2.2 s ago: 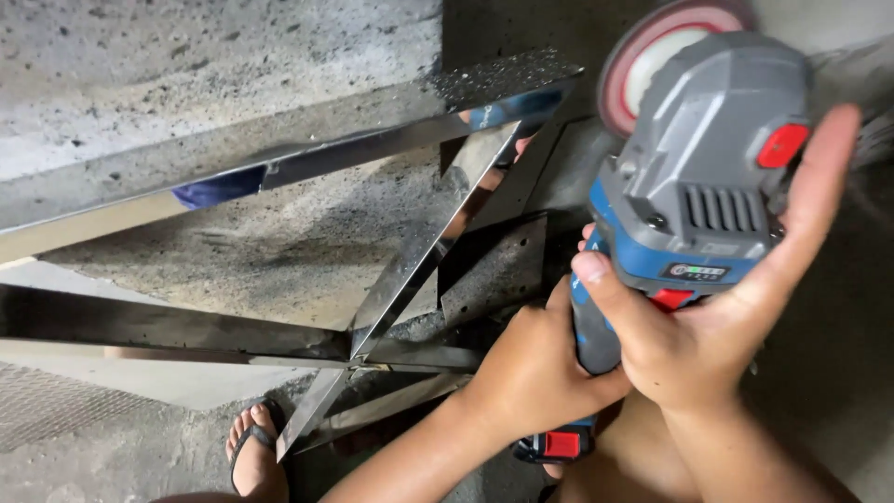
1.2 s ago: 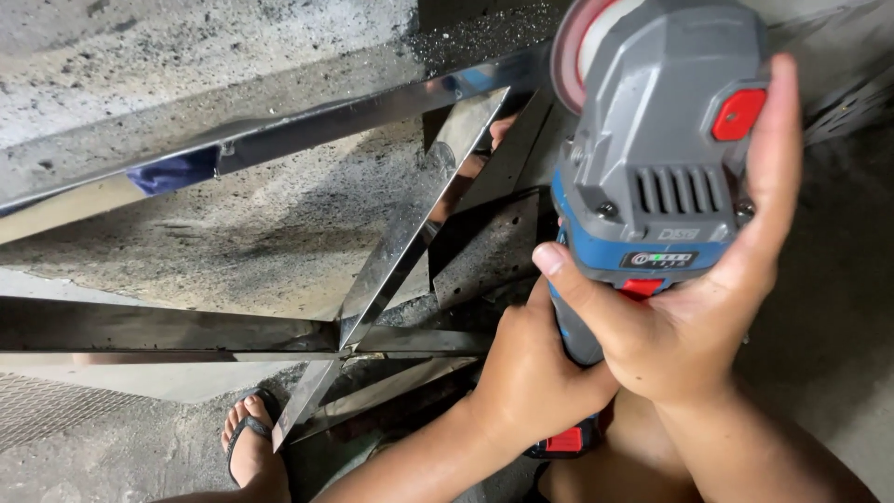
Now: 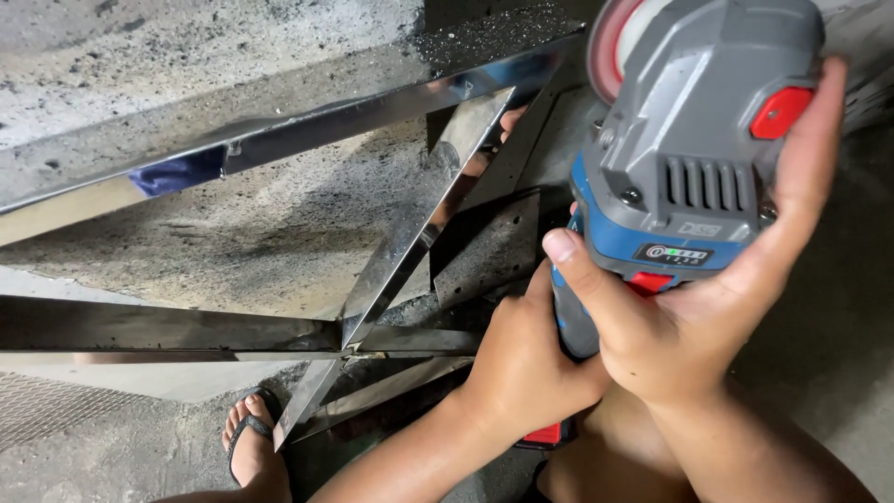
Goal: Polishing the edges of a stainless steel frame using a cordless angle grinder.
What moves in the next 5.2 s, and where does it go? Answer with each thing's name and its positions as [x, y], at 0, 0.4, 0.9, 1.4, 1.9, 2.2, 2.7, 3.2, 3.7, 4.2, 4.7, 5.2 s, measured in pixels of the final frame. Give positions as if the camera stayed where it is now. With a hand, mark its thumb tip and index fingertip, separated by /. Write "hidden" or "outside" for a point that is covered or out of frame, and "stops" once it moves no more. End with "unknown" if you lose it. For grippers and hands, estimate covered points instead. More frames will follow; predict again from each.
gray and blue cordless angle grinder: [679, 198] [657, 202] [647, 208] [644, 206] [618, 223] [646, 208] [612, 224] [612, 229] [613, 224] [590, 229] [603, 220] [584, 229]
left hand: [609, 350]/[575, 272] [609, 352]/[575, 276] [610, 348]/[577, 276] [608, 347]/[575, 270] [606, 344]/[582, 270] [611, 344]/[577, 272] [604, 344]/[580, 272] [607, 346]/[586, 272] [606, 344]/[578, 272] [598, 345]/[586, 287] [598, 340]/[568, 273] [594, 337]/[578, 273]
right hand: [564, 238]/[819, 97] [551, 243]/[790, 95] [548, 247]/[778, 101] [549, 244]/[773, 92] [541, 258]/[741, 98] [553, 245]/[765, 96] [541, 264]/[727, 96] [542, 266]/[723, 106] [540, 261]/[724, 102] [525, 270]/[692, 110] [533, 259]/[708, 102] [519, 267]/[683, 108]

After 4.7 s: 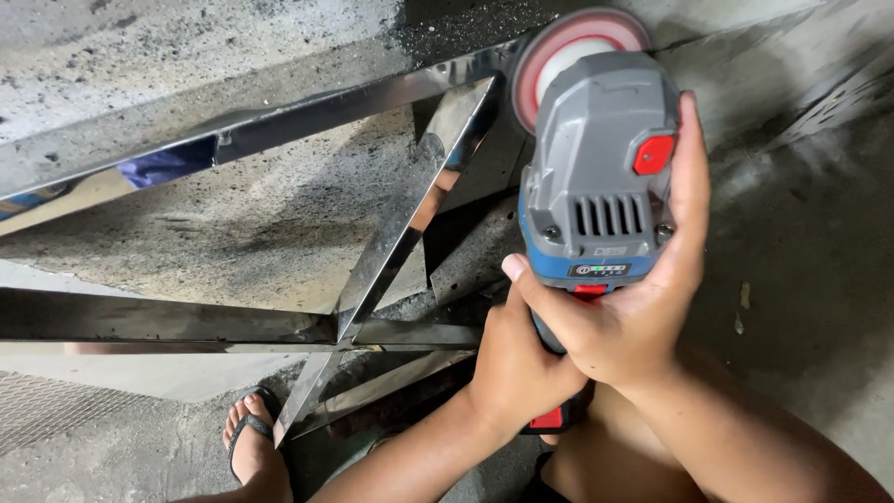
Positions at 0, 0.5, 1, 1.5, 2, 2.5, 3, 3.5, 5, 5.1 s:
gray and blue cordless angle grinder: [594, 225] [575, 233] [595, 220] [570, 234] [595, 221] [577, 228] [604, 215] [585, 224] [577, 225] [576, 225]
right hand: [525, 260]/[685, 115] [512, 268]/[663, 120] [519, 254]/[691, 113] [507, 270]/[657, 113] [520, 256]/[690, 113] [511, 264]/[662, 109] [522, 249]/[698, 107] [511, 257]/[679, 109] [501, 259]/[668, 109] [499, 258]/[668, 110]

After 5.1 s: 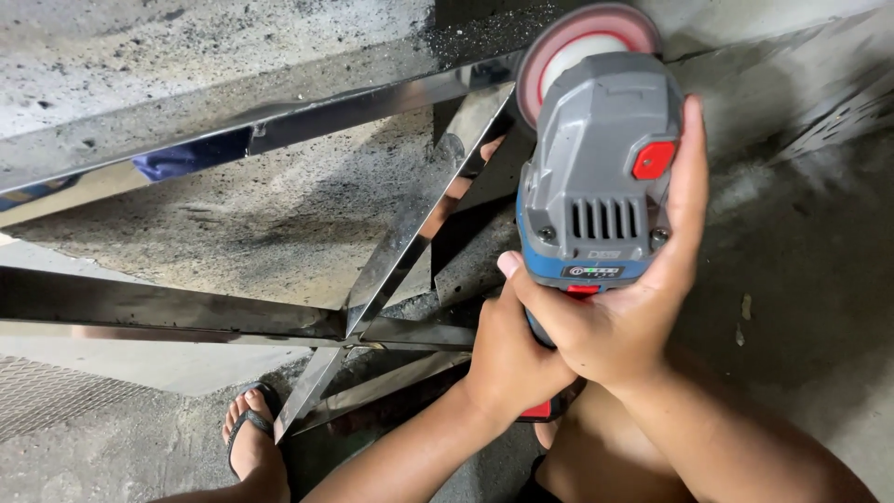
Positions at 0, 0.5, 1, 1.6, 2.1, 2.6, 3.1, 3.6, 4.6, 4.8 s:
gray and blue cordless angle grinder: [591, 228] [544, 239] [580, 228] [551, 242] [590, 223] [590, 219] [553, 234] [591, 222] stops
right hand: [515, 258]/[690, 119] [486, 274]/[628, 126] [511, 259]/[673, 120] [494, 271]/[635, 124] [515, 254]/[684, 115] [515, 250]/[688, 119] [494, 269]/[637, 119] [520, 252]/[692, 110] [513, 256]/[685, 111] [516, 258]/[680, 107]

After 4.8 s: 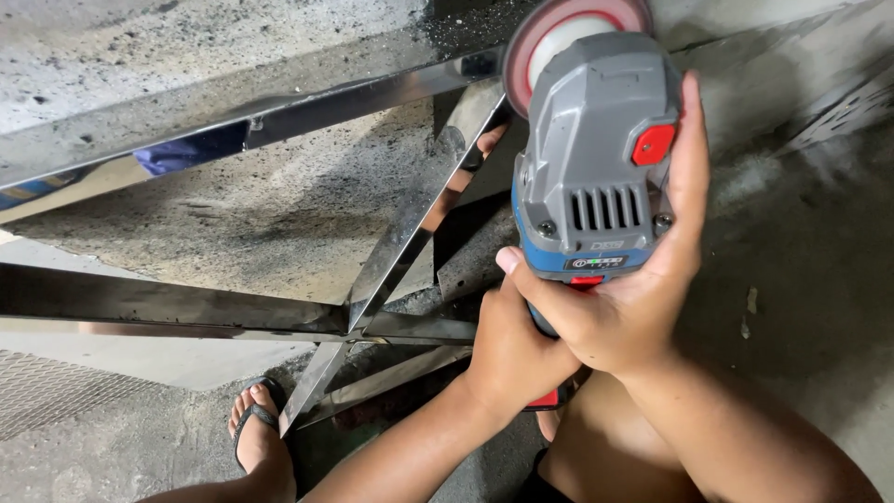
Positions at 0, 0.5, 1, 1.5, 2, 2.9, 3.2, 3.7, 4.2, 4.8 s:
gray and blue cordless angle grinder: [590, 217] [614, 198] [567, 217] [571, 217] [572, 214] [608, 200] [604, 199] [583, 215] [599, 200] [565, 223]
right hand: [520, 251]/[688, 95] [532, 228]/[730, 97] [497, 249]/[668, 96] [499, 250]/[668, 96] [499, 245]/[672, 95] [521, 234]/[711, 88] [523, 231]/[713, 96] [518, 254]/[672, 94] [520, 235]/[704, 90] [502, 263]/[664, 102]

